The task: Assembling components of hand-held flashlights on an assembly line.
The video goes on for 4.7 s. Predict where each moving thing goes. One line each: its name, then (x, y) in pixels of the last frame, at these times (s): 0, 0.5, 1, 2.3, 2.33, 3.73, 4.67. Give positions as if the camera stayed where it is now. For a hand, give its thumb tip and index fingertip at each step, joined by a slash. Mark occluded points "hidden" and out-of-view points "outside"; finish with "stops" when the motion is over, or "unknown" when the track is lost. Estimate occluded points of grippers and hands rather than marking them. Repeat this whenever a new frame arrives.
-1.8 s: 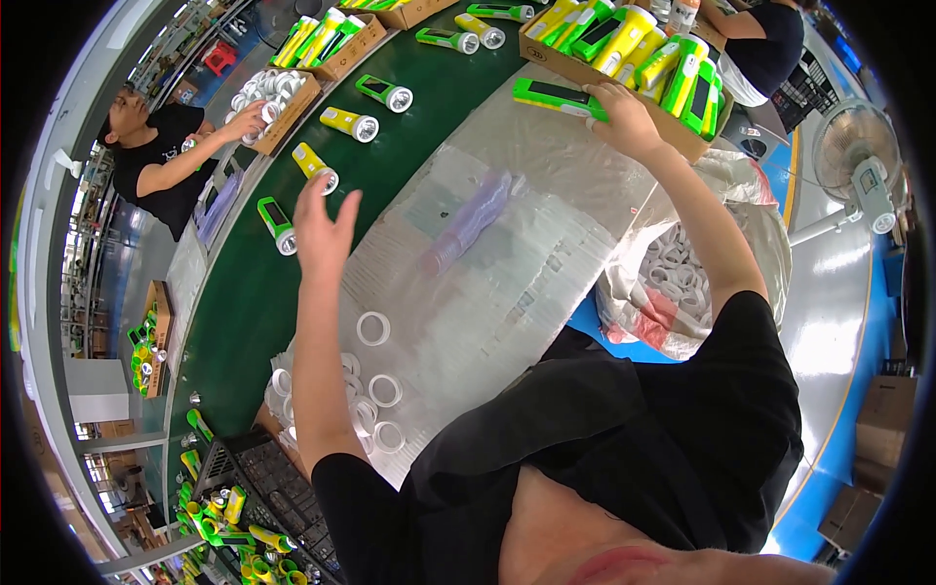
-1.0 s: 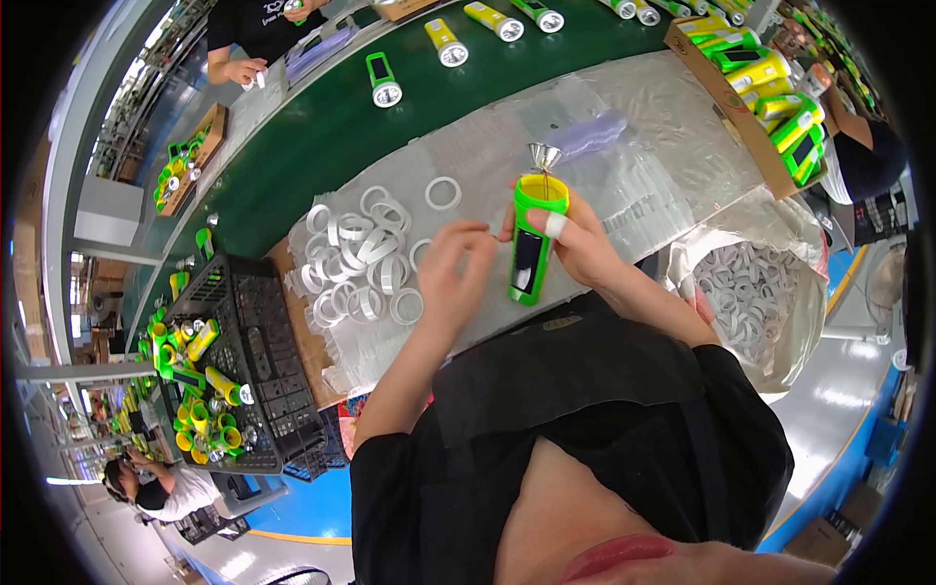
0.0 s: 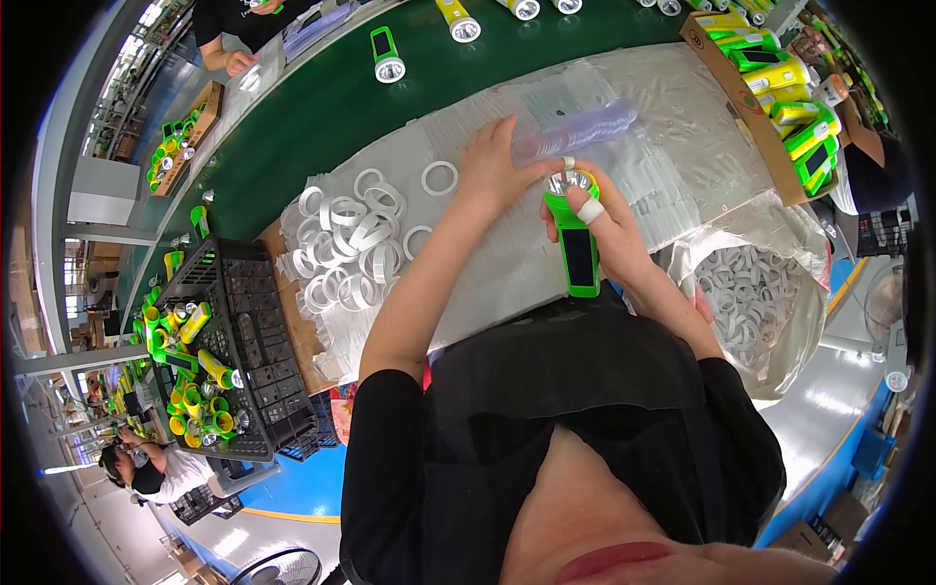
green and yellow flashlight: (575, 234) (565, 241) (520, 260) (504, 199) (505, 200) (533, 223) outside
white plastic ring: (439, 177) (439, 177) (439, 177) (482, 169) (485, 169) (554, 147) hidden
clear round lens: hidden (549, 193) hidden (484, 171) (485, 172) hidden hidden
left hand: (543, 152)/(515, 113) (541, 201)/(551, 161) (504, 209)/(526, 187) (493, 209)/(484, 171) (496, 210)/(487, 171) (559, 191)/(546, 138) (191, 304)/(175, 307)
right hand: (573, 185)/(549, 164) (548, 201)/(530, 180) (514, 206)/(492, 186) (490, 189)/(473, 151) (495, 187)/(477, 142) (548, 177)/(542, 127) outside

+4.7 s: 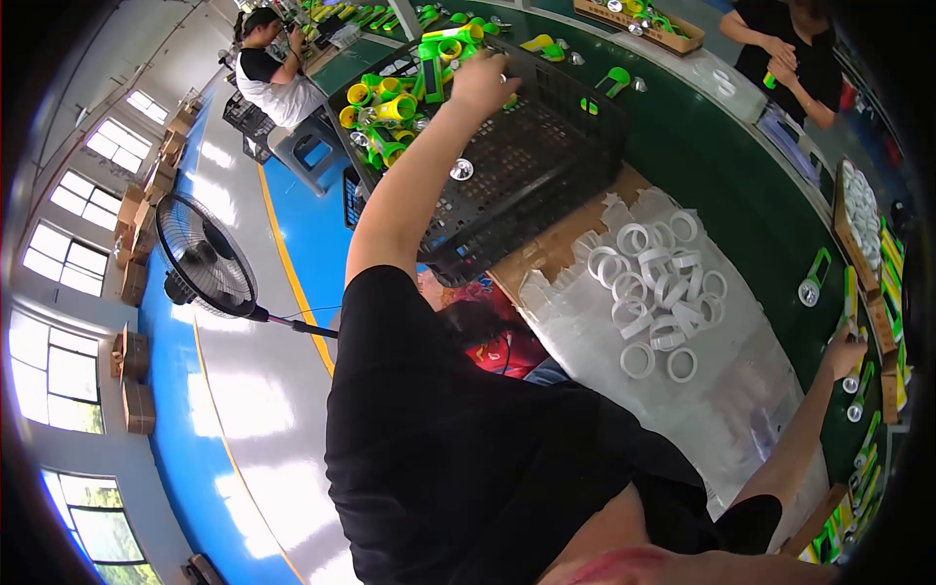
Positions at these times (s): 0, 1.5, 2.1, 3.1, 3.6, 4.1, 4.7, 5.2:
green and yellow flashlight: (850, 307) (842, 333) stops
bunch of green and yellow flashlights: (383, 111) (407, 105) (422, 119) (441, 141) (433, 123) (518, 10) hidden (794, 557)
left hand: (518, 84)/(505, 62) (404, 101)/(375, 109) (414, 108)/(399, 131) (434, 108)/(450, 125) (408, 82)/(423, 94) outside unknown
right hand: (848, 317)/(858, 335) (397, 85)/(414, 71) (434, 97)/(449, 96) (437, 122)/(440, 137) (415, 108)/(423, 110) (517, 13)/outside unknown

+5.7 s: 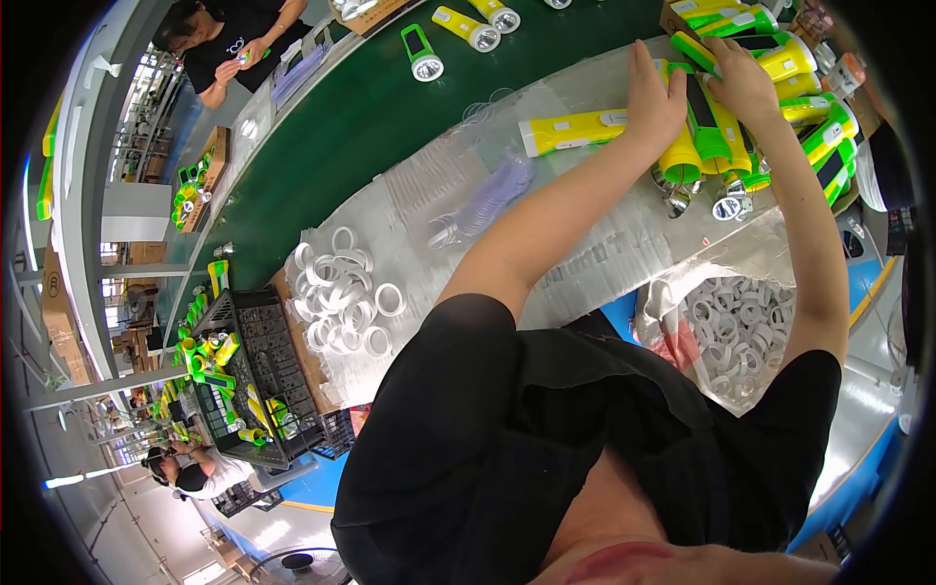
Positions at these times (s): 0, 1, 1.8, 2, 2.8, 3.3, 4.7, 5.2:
green and yellow flashlight: (576, 132) (569, 82) (604, 71) (614, 80) (583, 159) (553, 203) (487, 243) (467, 247)
green and yellow flashlight: (676, 139) (602, 111) stops
bunch of green and yellow flashlights: (712, 124) (679, 116) stops
white plastic ring: hidden (543, 74) (617, 20) (634, 30) (610, 99) (574, 145) (473, 253) (447, 263)
cracked clear round lens: hidden (551, 73) hidden hidden hidden hidden (503, 215) (488, 214)
row of stacked clear lenses: (494, 196) (494, 196) (494, 196) (494, 196) (494, 196) (487, 202) (446, 232) (446, 232)
left hand: (679, 75)/(633, 39) (514, 138)/(487, 95) (513, 127)/(506, 103) (503, 140)/(497, 115) (442, 150)/(431, 153) (457, 231)/(444, 212) (517, 264)/(486, 201) (491, 266)/(454, 212)
right hand: (706, 68)/(707, 34) (582, 105)/(568, 67) (622, 51)/(605, 34) (638, 54)/(610, 38) (627, 126)/(581, 96) (591, 171)/(548, 142) (503, 251)/(498, 188) (478, 245)/(480, 204)

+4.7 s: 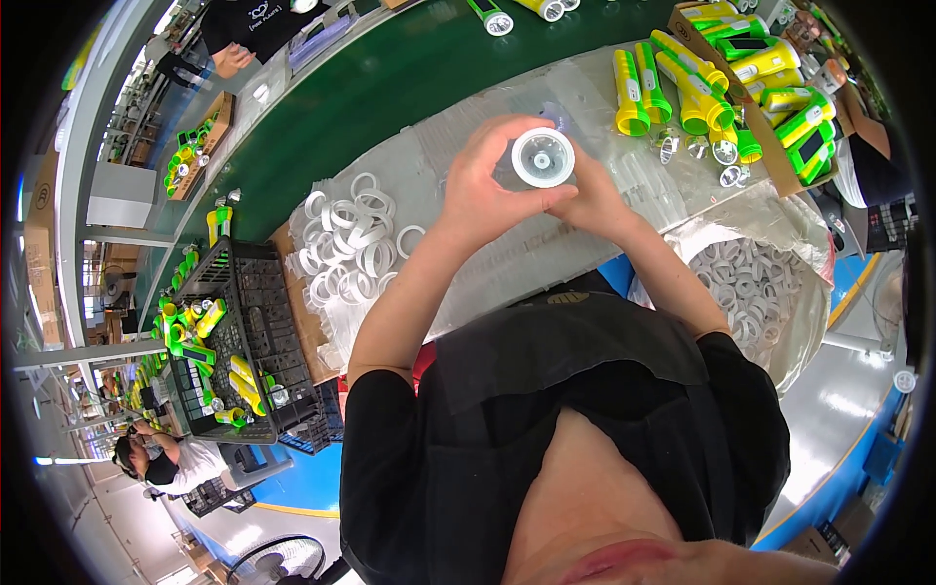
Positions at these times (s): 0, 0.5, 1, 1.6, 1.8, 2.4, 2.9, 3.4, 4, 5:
green and yellow flashlight: (543, 164) (523, 168) (494, 223) (487, 228) (481, 230) (496, 203) (502, 203) (491, 198) (502, 192) (512, 211)
white plastic ring: (543, 158) (515, 167) (449, 185) (449, 191) (447, 203) (483, 194) (437, 199) (442, 242) stops
cracked clear round lens: (543, 158) (524, 160) (461, 176) (460, 185) (459, 200) (495, 190) (440, 198) (380, 166) (299, 127) (51, 163)
left hand: (567, 188)/(546, 125) (541, 192)/(514, 133) (461, 205)/(491, 150) (463, 194)/(484, 167) (478, 204)/(480, 172) (513, 216)/(457, 139) (481, 196)/(427, 154) (443, 224)/(422, 182) (270, 151)/(280, 127) unknown
right hand: (540, 193)/(540, 132) (512, 190)/(516, 152) (512, 265)/(490, 252) (484, 259)/(487, 244) (476, 257)/(478, 225) (487, 234)/(486, 195) (476, 232)/(480, 193) (481, 225)/(481, 171) (492, 198)/(481, 149) (513, 226)/(507, 171)

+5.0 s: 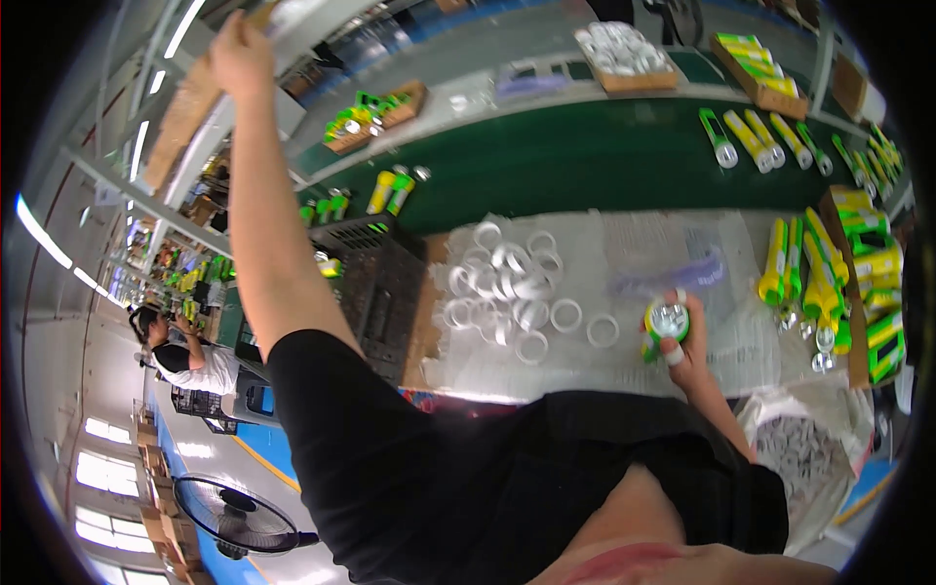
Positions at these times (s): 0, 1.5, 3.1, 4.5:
white plastic ring: (603, 332) hidden (672, 293) (689, 284)
left hand: (255, 18)/(248, 9) (650, 308)/(670, 283) (662, 327)/(667, 293) (688, 305)/(684, 277)
right hand: (662, 341)/(670, 293) (652, 318)/(655, 274) (670, 313)/(677, 267) (680, 285)/(705, 258)

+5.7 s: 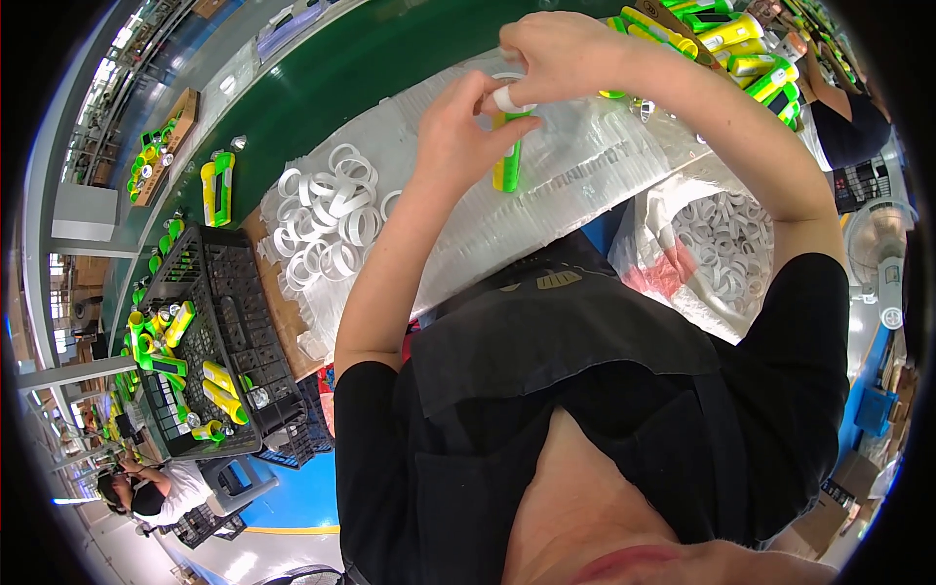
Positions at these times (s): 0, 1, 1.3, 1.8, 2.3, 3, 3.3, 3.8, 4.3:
green and yellow flashlight: (509, 140) (509, 109) (414, 2) (500, 0) stops
green and yellow flashlight: (602, 45) (602, 45) (604, 61) (632, 41) (620, 110) (540, 218) (580, 129) (575, 93) (602, 88)
white plastic ring: (507, 92) (422, 81) (380, 11) (505, 9) stops
clear round lens: hidden hidden (378, 11) (506, 10) stops
row of stacked clear lenses: hidden (500, 115) (500, 115) (500, 115) (500, 115) (500, 115) (505, 109) (511, 104) (543, 91)
left hand: (533, 123)/(503, 97) (451, 41)/(469, 31) outside (588, 96)/(588, 70) (547, 44)/(553, 45) (525, 188)/(535, 147) (489, 133)/(465, 92) (504, 125)/(492, 93) (541, 107)/(531, 73)
right hand: (500, 96)/(524, 60) (528, 104)/(500, 132) (618, 74)/(587, 52) (637, 60)/(631, 20) (602, 91)/(603, 66) (501, 192)/(488, 173) (561, 76)/(546, 75) (527, 63)/(537, 47) (556, 48)/(565, 47)

